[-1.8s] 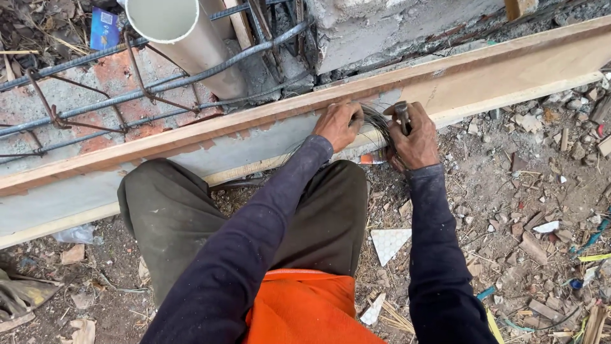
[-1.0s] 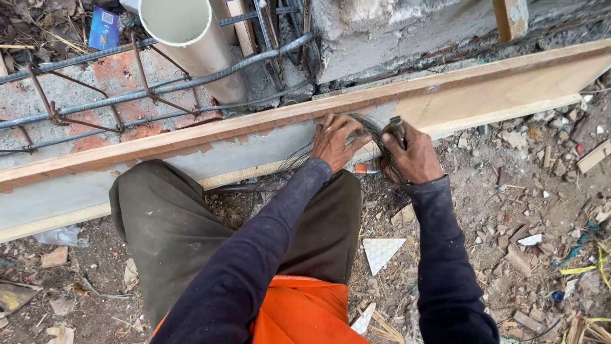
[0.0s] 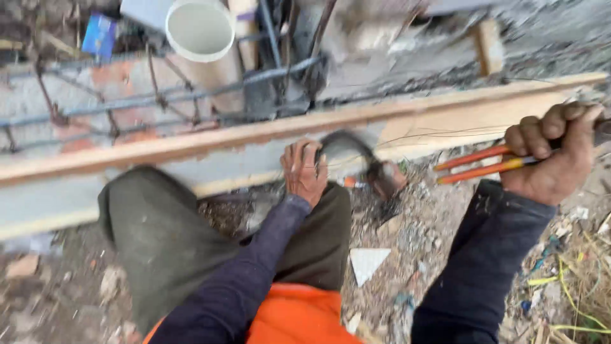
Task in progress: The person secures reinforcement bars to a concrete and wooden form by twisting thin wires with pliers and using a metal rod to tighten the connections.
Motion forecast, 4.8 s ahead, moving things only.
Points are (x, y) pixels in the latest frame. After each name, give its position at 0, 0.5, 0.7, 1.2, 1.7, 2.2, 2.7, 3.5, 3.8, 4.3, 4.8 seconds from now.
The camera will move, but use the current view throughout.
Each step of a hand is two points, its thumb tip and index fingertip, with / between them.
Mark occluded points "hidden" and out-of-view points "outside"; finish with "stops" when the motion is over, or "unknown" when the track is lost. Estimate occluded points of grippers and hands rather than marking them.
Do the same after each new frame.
orange-handled pliers: (525, 155) (501, 187) (480, 190) (486, 184) (426, 235) (372, 281) (360, 286) (345, 241) (354, 243) stops
bundle of thin black tie wire: (344, 140) (331, 148) stops
thin strand of tie wire: (458, 132) (451, 145) (423, 142) (434, 167) (376, 158) (326, 188) (255, 194) (265, 190) (224, 211) (173, 202) (121, 192)
steel rebar bending rod: hidden hidden hidden hidden hidden hidden hidden (328, 300) (328, 300) (339, 281) (362, 314)
left hand: (320, 167)/(318, 158) (384, 178)/(391, 155) (397, 188)/(411, 172) (400, 160)/(402, 170) (358, 147)/(361, 154) (344, 179)/(375, 194) (286, 190)/(295, 203) (263, 212)/(269, 210) (151, 207)/(169, 213) outside (117, 55)/(108, 65)
right hand: (579, 114)/(556, 128) (540, 157)/(522, 172) (515, 159)/(500, 171) (517, 152)/(504, 166) (523, 171)/(524, 171) (362, 270)/(356, 258) (353, 286)/(357, 280) (340, 234)/(344, 209) (380, 252)/(366, 265) (330, 286)/(339, 284) (355, 312)/(359, 321)

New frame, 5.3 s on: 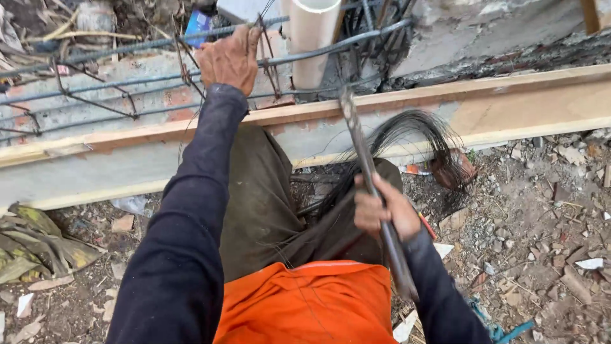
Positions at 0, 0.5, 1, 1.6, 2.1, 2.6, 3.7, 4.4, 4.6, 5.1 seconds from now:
thin strand of tie wire: (196, 119) (235, 162) (271, 200) (286, 195) (289, 188) (294, 188) hidden (340, 177) (341, 177) hidden
steel rebar bending rod: (377, 191) (328, 182) (321, 166) (399, 154) (375, 165) (361, 167) (412, 112) (426, 96) (427, 91) (429, 96)
left hand: (259, 31)/(244, 45) (255, 16)/(248, 32) (347, 136)/(353, 149) (363, 136)/(379, 143) (346, 134)/(360, 143) (343, 136)/(354, 147) (364, 118)/(389, 124) (387, 131)/(414, 139) (382, 126)/(412, 134) (387, 131)/(414, 142)
right hand: (376, 176)/(359, 185) (348, 191)/(358, 170) (356, 207)/(361, 161) (412, 228)/(426, 203) (356, 236)/(356, 230) (342, 235)/(343, 230) (452, 184)/(448, 190) (467, 204)/(467, 229) (464, 206)/(473, 217) (465, 202)/(480, 203)

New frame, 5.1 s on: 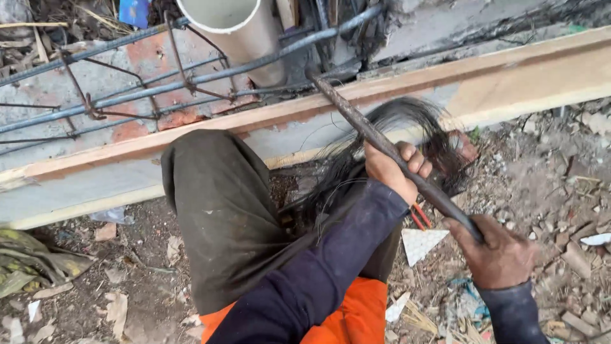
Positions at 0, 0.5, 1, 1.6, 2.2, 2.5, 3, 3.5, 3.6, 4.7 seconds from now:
thin strand of tie wire: hidden hidden hidden (325, 155) (230, 230) (185, 222) (210, 259) (232, 275) (225, 279) hidden
steel rebar bending rod: (399, 161) (391, 162) (379, 162) (341, 189) (309, 181) (287, 175) (266, 204) (277, 209) (274, 212) (284, 175)
left hand: (368, 140)/(398, 156) (380, 138)/(392, 150) (372, 140)/(389, 155) (322, 159)/(343, 172) (272, 228)/(293, 239) (212, 232)/(223, 228) (203, 283)/(229, 258) (248, 306)/(255, 299) (251, 319)/(255, 312) (262, 277)/(259, 273)
right hand: (452, 230)/(469, 226) (432, 219)/(452, 218) (426, 225)/(444, 221) (330, 261)/(333, 263) (290, 234)/(296, 255) (263, 239)/(256, 234) (253, 220)/(248, 237) (276, 201)/(276, 218) (273, 206)/(275, 224) (266, 197)/(257, 219)

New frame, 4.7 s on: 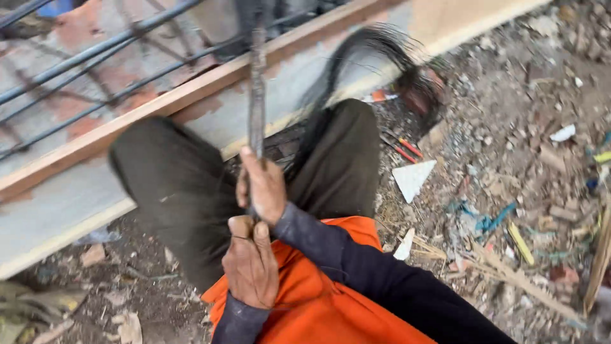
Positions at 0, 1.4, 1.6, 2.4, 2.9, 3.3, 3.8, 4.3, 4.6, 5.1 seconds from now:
thin strand of tie wire: hidden (205, 235) (190, 233) (210, 239) (203, 235) (195, 224) (222, 213) (239, 198) (231, 203) (246, 208)
steel rebar bending rod: (257, 119) (248, 125) (239, 122) (248, 133) (238, 134) (224, 140) (227, 156) (224, 145) (208, 146) (224, 142)
steel rebar bending rod: hidden hidden hidden (280, 156) (438, 136) (459, 119) (347, 163) (344, 167) (347, 159) (338, 133)
dark green metal pipe: hidden (304, 151) (278, 182) (273, 190) stops
left hand: (260, 220)/(257, 220) (258, 224)/(244, 229) (250, 220)/(235, 227) (248, 232)/(234, 235) (247, 228)/(233, 233) (228, 233)/(206, 219) (238, 235)/(225, 226) (245, 237)/(215, 221) (227, 242)/(195, 224) (232, 237)/(215, 225)
right hand: (245, 150)/(242, 176) (345, 125)/(345, 115) (335, 155)/(334, 143) (367, 147)/(368, 134) (482, 116)/(478, 116) (447, 104)/(452, 108) (332, 163)/(331, 155) (322, 159)/(323, 150) (326, 149)/(325, 148) (313, 119)/(317, 122)

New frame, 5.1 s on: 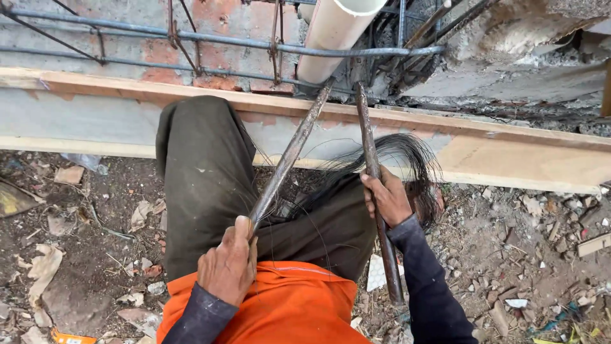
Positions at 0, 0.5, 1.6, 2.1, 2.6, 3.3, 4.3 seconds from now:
thin strand of tie wire: (277, 220) hidden hidden hidden (221, 203) (266, 182) (294, 171)
steel rebar bending rod: (288, 158) (292, 165) hidden hidden (285, 167) (284, 170) (304, 176)
steel rebar bending rod: (378, 196) (374, 189) (384, 188) (396, 169) (381, 177) (324, 193) (342, 189)
left hand: (252, 239)/(244, 221) (267, 246)/(252, 230) unknown
right hand: (364, 175)/(364, 178) (360, 173)/(370, 172) (444, 275)/(425, 272) (460, 252)/(442, 254) (400, 251)/(403, 257) (317, 240)/(316, 230) (341, 242)/(334, 231)

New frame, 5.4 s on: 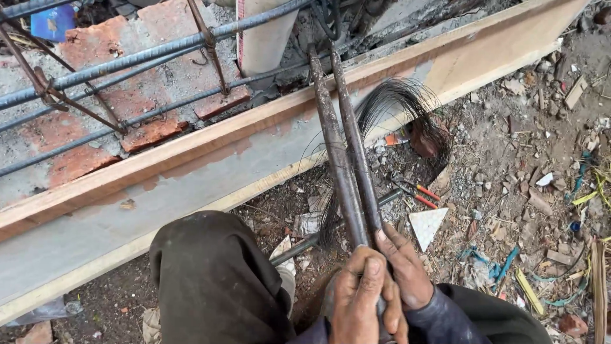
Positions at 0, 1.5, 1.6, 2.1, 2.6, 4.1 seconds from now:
thin strand of tie wire: (339, 177) (321, 212) (323, 200) (320, 217) (319, 217) (275, 263)
steel rebar bending rod: (341, 172) (328, 169) (330, 166) (324, 166) (329, 171) (322, 173)
steel rebar bending rod: (363, 177) (381, 167) (379, 160) (375, 165) (384, 171) (370, 184)
left hand: (376, 259)/(387, 283) (352, 258)/(364, 274) (358, 262)/(368, 281) (350, 265)/(356, 284) (350, 274)/(350, 295) (358, 261)/(369, 278)
right hand: (385, 239)/(368, 232) (403, 233)/(390, 232) (405, 226)/(394, 228) (396, 234)/(383, 235) (411, 259)/(401, 259) (399, 282)/(411, 236)

